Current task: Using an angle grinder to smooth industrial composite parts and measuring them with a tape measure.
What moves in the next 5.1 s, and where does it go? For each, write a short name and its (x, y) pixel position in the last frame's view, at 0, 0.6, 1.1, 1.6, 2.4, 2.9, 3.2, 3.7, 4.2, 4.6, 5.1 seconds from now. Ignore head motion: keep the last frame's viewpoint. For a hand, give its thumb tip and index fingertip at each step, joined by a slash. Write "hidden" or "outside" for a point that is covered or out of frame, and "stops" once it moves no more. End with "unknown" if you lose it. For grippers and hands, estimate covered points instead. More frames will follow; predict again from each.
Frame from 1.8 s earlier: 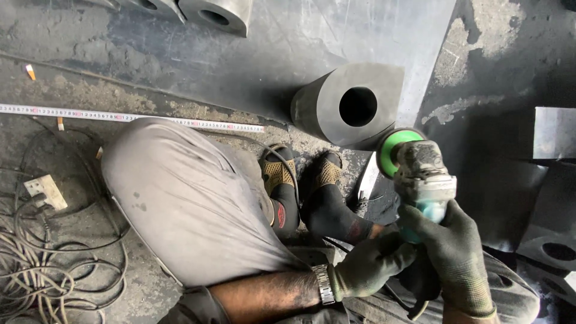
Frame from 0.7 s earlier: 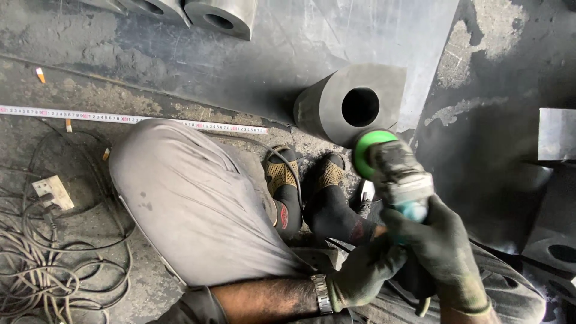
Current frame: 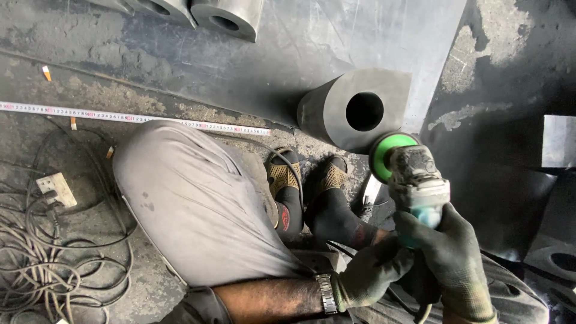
angle grinder with green disc: (419, 198) (432, 204) (386, 184) (420, 216) (419, 178) (419, 181) (405, 222) (382, 214) (400, 203) (414, 197) (464, 242)
left hand: (402, 265)/(407, 263) (414, 269)/(417, 259) (392, 246)/(396, 237) (409, 279)/(411, 274) (399, 242)/(398, 251) (398, 246)/(401, 247) (385, 279)/(388, 281) (379, 270)/(381, 260) (380, 270)/(388, 258) (404, 268)/(408, 254) (409, 223)/(396, 210)
right hand: (397, 217)/(405, 198) (413, 222)/(423, 205) (370, 208)/(383, 187) (406, 236)/(416, 219) (404, 201)/(410, 182) (403, 204)/(409, 187) (398, 242)/(404, 217) (379, 235)/(392, 206) (385, 227)/(393, 206) (396, 222)/(406, 199) (462, 253)/(442, 238)

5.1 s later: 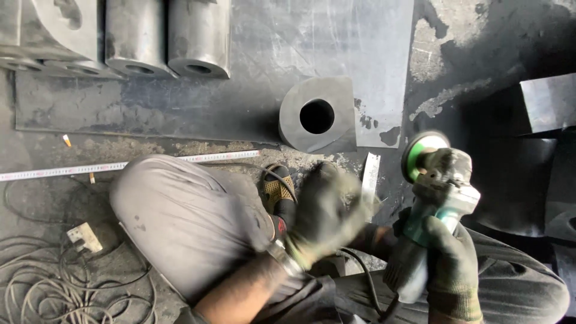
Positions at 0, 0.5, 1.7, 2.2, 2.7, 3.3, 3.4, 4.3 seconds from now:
angle grinder with green disc: (434, 212) (414, 210) (354, 170) (356, 165) (353, 158) (364, 166) (369, 175) (351, 150)
dark D-shaped composite block with hole: (317, 115) (323, 110) (300, 111) stops
left hand: (368, 202)/(356, 193) (303, 98)/(294, 61) (358, 232)/(363, 222) (362, 224)/(366, 218) (360, 223)/(364, 215) (364, 227)/(369, 216) (369, 233)/(373, 224) (356, 212)/(361, 215)
right hand: (432, 222)/(417, 212) (410, 224)/(397, 210) (341, 190)/(344, 175) (345, 185)/(347, 170) (341, 180)/(342, 167) (347, 181)/(348, 169) (351, 187)/(352, 175) (336, 173)/(338, 160)

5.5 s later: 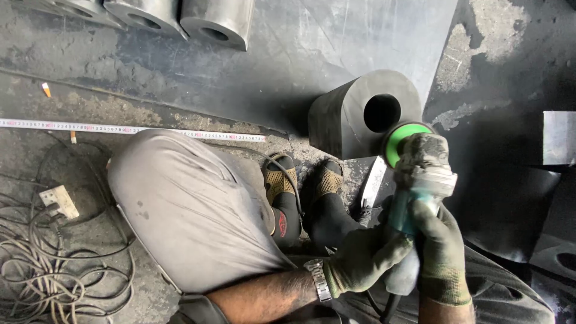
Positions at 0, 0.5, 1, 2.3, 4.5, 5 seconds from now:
angle grinder with green disc: (419, 193) (413, 192) (400, 190) (411, 195) (444, 232) (458, 231)
dark D-shaped composite block with hole: (364, 113) (364, 113) (364, 113) (364, 113) (385, 161) (384, 144)
left hand: (402, 256)/(409, 247) (401, 251)/(403, 250) (394, 249)/(398, 246) (395, 250)/(396, 249) (352, 136)/(374, 137) (367, 173)/(375, 152)
right hand: (414, 208)/(405, 192) (408, 209)/(401, 191) (401, 204)/(394, 188) (407, 207)/(397, 190) (462, 256)/(425, 221) (470, 250)/(434, 217)

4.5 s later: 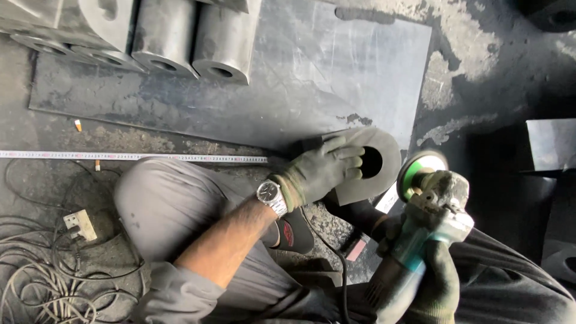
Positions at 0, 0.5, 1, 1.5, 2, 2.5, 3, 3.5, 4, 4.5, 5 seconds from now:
angle grinder with green disc: (427, 229) (439, 227) (430, 220) (385, 188) (368, 184) (377, 185) (389, 173) (383, 172) (377, 168) (396, 168) (401, 176)
dark D-shaped composite block with hole: (360, 165) (359, 151) (355, 127) (343, 132) stops
left hand: (336, 148)/(355, 147) (353, 180)/(360, 161) (358, 165)/(360, 140) (373, 227)/(365, 236) (366, 226)/(367, 220) (376, 239)/(376, 231) (387, 223)/(390, 228) (384, 224)/(387, 227) (375, 217)/(377, 224) (384, 224)/(391, 220) (387, 224)/(389, 223)
right hand: (443, 250)/(410, 221) (449, 243)/(418, 217) (441, 236)/(412, 217) (392, 194)/(372, 189) (374, 192)/(361, 185) (383, 190)/(366, 190) (396, 175)/(377, 176) (394, 175)/(375, 177) (385, 169)/(366, 171) (405, 167)/(382, 167) (415, 175)/(390, 176)

